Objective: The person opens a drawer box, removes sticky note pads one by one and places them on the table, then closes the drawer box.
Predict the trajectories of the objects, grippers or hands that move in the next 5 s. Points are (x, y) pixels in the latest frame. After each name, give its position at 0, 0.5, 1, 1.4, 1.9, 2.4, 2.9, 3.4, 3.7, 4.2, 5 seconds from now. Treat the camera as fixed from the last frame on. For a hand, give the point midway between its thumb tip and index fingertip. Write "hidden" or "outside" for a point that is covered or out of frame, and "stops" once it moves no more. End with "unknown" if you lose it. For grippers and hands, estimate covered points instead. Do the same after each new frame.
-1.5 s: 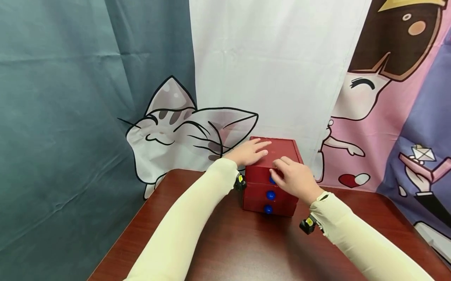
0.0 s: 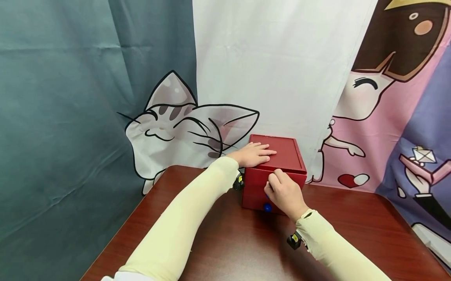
red drawer with blue knob: (274, 178) (274, 181) (275, 185) (275, 188) (276, 191) (276, 194) (277, 197) stops
right hand: (270, 184) (271, 189) (271, 194) (272, 197) (273, 201) (272, 204) (274, 208) (273, 205) (274, 178) (267, 190) (268, 188)

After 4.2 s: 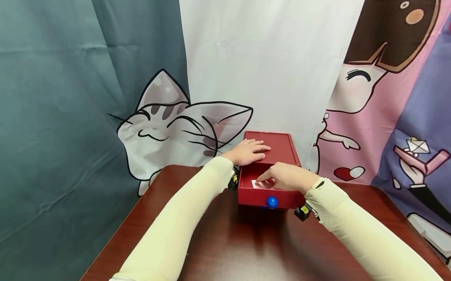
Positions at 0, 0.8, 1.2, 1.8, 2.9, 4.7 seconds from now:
pale pink sticky note pad: (264, 184) (266, 183) (264, 180) (274, 171) (305, 148) hidden
right hand: (262, 188) (263, 185) (264, 183) (272, 174) (304, 149) (305, 206)

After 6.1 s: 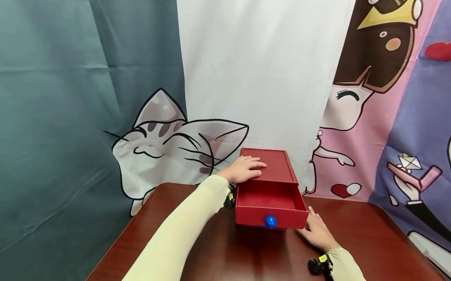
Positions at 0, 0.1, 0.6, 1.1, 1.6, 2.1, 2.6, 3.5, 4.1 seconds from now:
red drawer with blue knob: (271, 212) (271, 212) (271, 212) (271, 212) (269, 210) (269, 206) (269, 203) (266, 192) (267, 189)
right hand: (296, 221) (299, 216) (314, 201) (282, 212) (258, 226) (259, 220) (259, 215) (256, 212) (254, 208)

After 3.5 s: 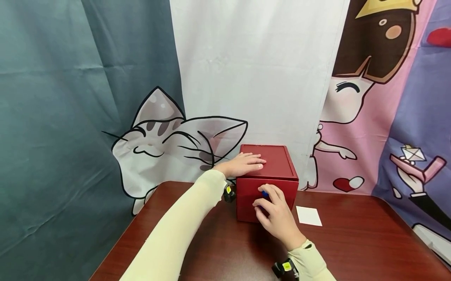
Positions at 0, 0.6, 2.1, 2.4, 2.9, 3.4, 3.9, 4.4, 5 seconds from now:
red drawer with blue knob: (257, 202) (257, 202) (265, 202) (265, 203) (265, 207) (265, 209) (266, 212) (266, 215) (267, 222)
right hand: (255, 208) (254, 205) (261, 205) (262, 206) (261, 212) (262, 216) (263, 221) (261, 224) (263, 228)

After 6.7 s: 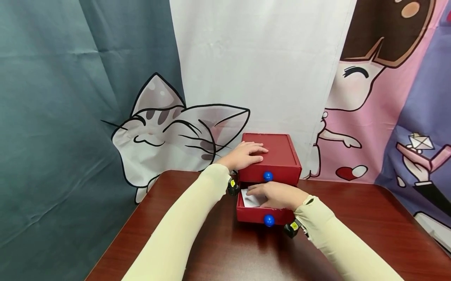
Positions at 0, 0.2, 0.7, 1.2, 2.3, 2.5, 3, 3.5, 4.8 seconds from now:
pale lavender sticky note pad: (252, 198) (252, 198) (252, 201) (252, 200) (284, 188) (296, 185) (329, 189) (338, 198) (339, 206)
right hand: (252, 204) (251, 205) (253, 205) (252, 205) (293, 187) (307, 184) (340, 187) (346, 200) (334, 211)

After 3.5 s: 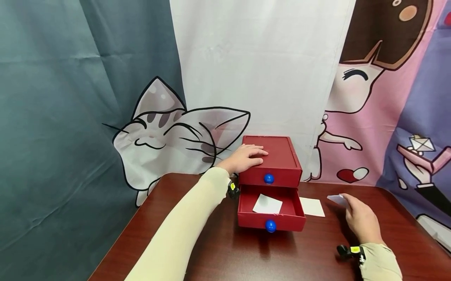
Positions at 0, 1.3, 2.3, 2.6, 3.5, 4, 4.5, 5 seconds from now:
pale lavender sticky note pad: (338, 200) (339, 207) stops
light green sticky note pad: (268, 205) (268, 205) (268, 205) (268, 205) (264, 207) (266, 201) (268, 197) (298, 192)
right hand: (347, 202) (336, 214) (338, 201) (309, 187) (261, 212) (266, 205) (265, 202) (298, 193)

